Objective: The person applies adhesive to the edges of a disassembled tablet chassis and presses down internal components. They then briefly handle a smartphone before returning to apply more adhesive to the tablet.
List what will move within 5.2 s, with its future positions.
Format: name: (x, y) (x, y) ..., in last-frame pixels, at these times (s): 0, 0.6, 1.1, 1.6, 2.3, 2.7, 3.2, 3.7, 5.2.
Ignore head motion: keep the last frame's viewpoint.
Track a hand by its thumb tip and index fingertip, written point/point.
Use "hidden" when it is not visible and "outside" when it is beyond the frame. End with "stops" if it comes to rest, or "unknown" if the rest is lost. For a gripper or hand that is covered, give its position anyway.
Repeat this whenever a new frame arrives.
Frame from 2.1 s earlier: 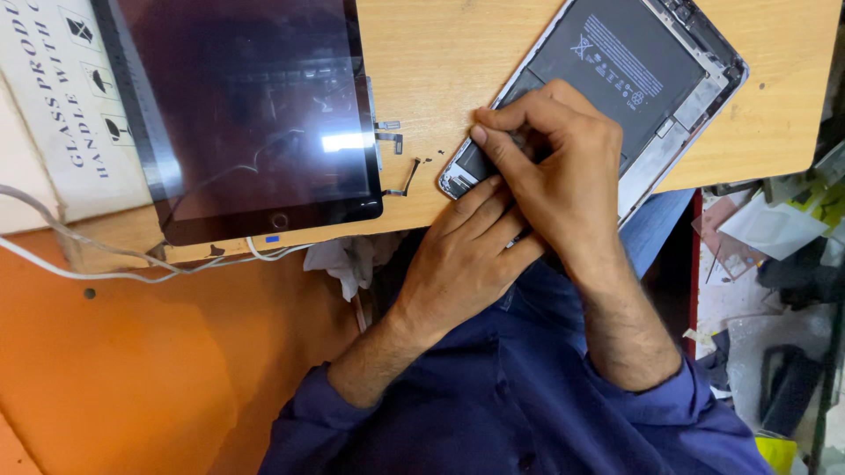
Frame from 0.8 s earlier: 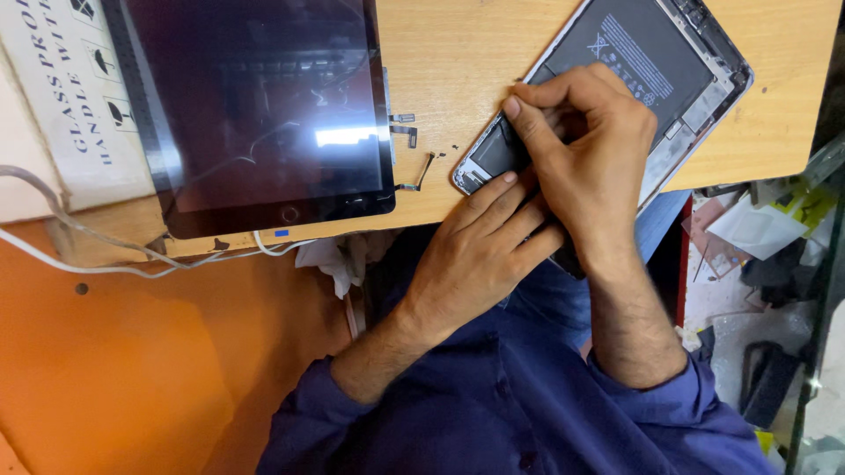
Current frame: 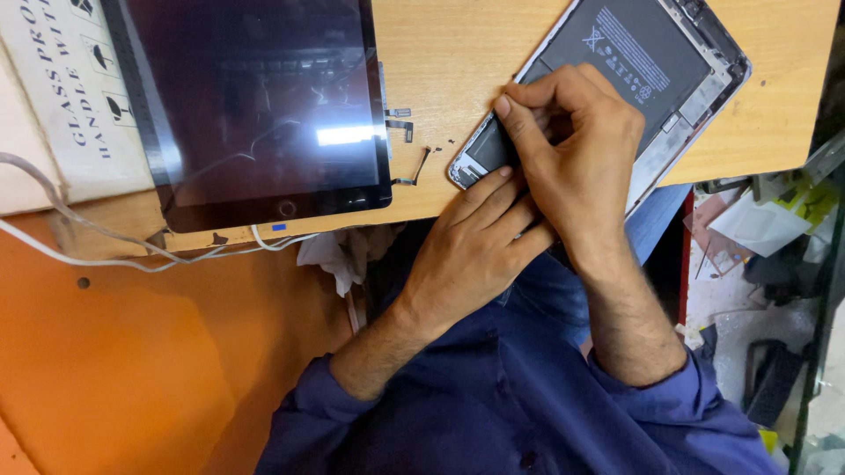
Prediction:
open tablet chassis with battery: (598, 103) (616, 121) (622, 118) stops
black tablet screen panel: (251, 77) (251, 77) (251, 77) (251, 77) (251, 77) (251, 77) (251, 77) (251, 77) outside
left hand: (540, 232)/(555, 212) (540, 244)/(561, 219) (541, 245)/(563, 220) (525, 250)/(531, 213) (498, 162)/(507, 141) (403, 220)/(396, 221) (379, 286)/(375, 266) (243, 275)/(238, 215) (296, 251)/(119, 253)
right hand: (502, 91)/(520, 91) (496, 119)/(512, 111) (488, 134)/(501, 120) (724, 78)/(738, 69) (815, 91)/(826, 77) outside (554, 315)/(567, 270) (421, 324)/(409, 308) (315, 182)/(242, 116)

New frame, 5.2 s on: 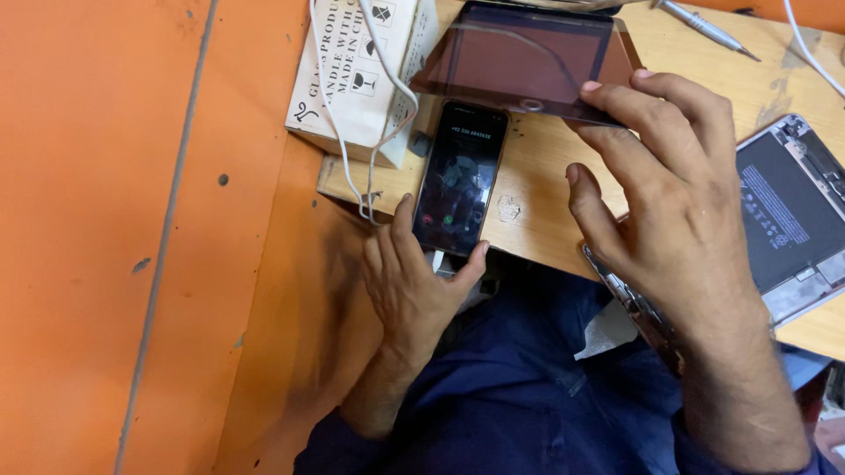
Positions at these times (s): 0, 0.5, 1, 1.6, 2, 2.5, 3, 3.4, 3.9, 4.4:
black tablet screen panel: (526, 63) (514, 80) (519, 81) (520, 78) (521, 76) (520, 74) (516, 72) (516, 77) (512, 78) (505, 77)
smartphone in brown case: (461, 178) (453, 190) (455, 185) (451, 183) (451, 181) (447, 180) (447, 180) (450, 179) (450, 196) (340, 281)
left hand: (482, 244)/(406, 196) (482, 245)/(406, 200) (478, 237)/(413, 206) (480, 240)/(423, 180) (458, 235)/(402, 185) (427, 297)/(425, 286) (458, 252)/(420, 224) (514, 240)/(460, 182) (479, 223)/(408, 163) (310, 372)/(304, 269)
right hand: (581, 170)/(580, 125) (546, 195)/(552, 154) (543, 200)/(548, 162) unknown

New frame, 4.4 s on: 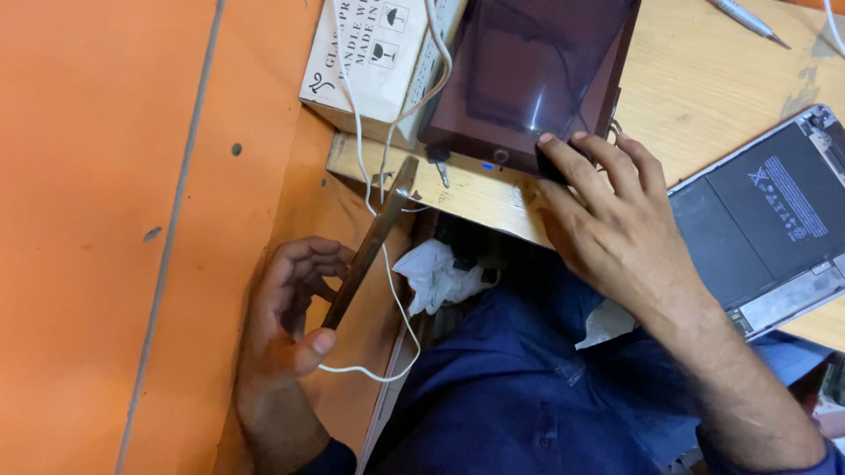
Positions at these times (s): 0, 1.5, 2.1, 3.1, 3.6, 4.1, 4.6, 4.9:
black tablet screen panel: (531, 73) (568, 91) stops
smartphone in brown case: (370, 245) (456, 31) stops
small needle-tip squeeze bottle: hidden outside outside (823, 193) (793, 146) (793, 142) (791, 133) (793, 132)
left hand: (333, 332)/(329, 239) (512, 165)/(474, 146) (693, 327)/(750, 293) (617, 235)/(587, 241) (609, 234)/(580, 239) stops
right hand: (549, 224)/(543, 176) outside outside (776, 234)/(820, 183) (751, 194)/(778, 141) (755, 192)/(778, 138) (754, 182)/(768, 131) (767, 182)/(771, 131)

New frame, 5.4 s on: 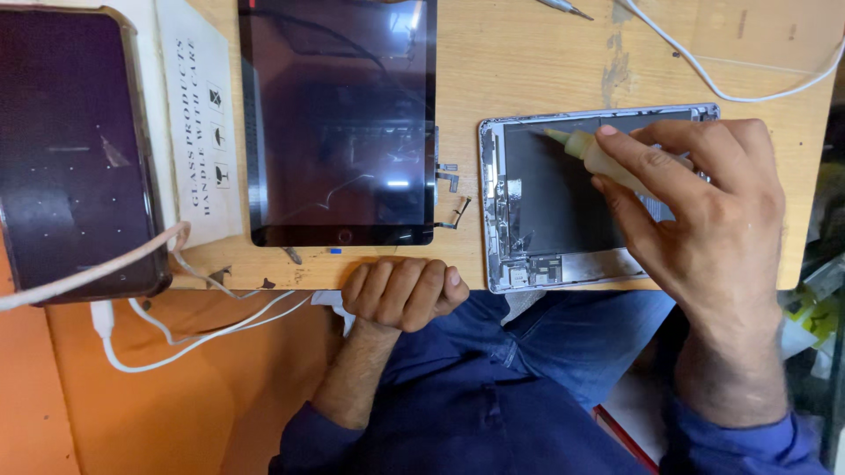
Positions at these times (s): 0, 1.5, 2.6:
small needle-tip squeeze bottle: (614, 162) outside outside
small gray razor blade: (749, 147) (749, 147) (679, 146)
left hand: (448, 266)/(427, 267) (457, 258)/(437, 258) (568, 321)/(575, 265)
right hand: (608, 181)/(608, 139) (814, 35)/outside (715, 175)/(727, 148)

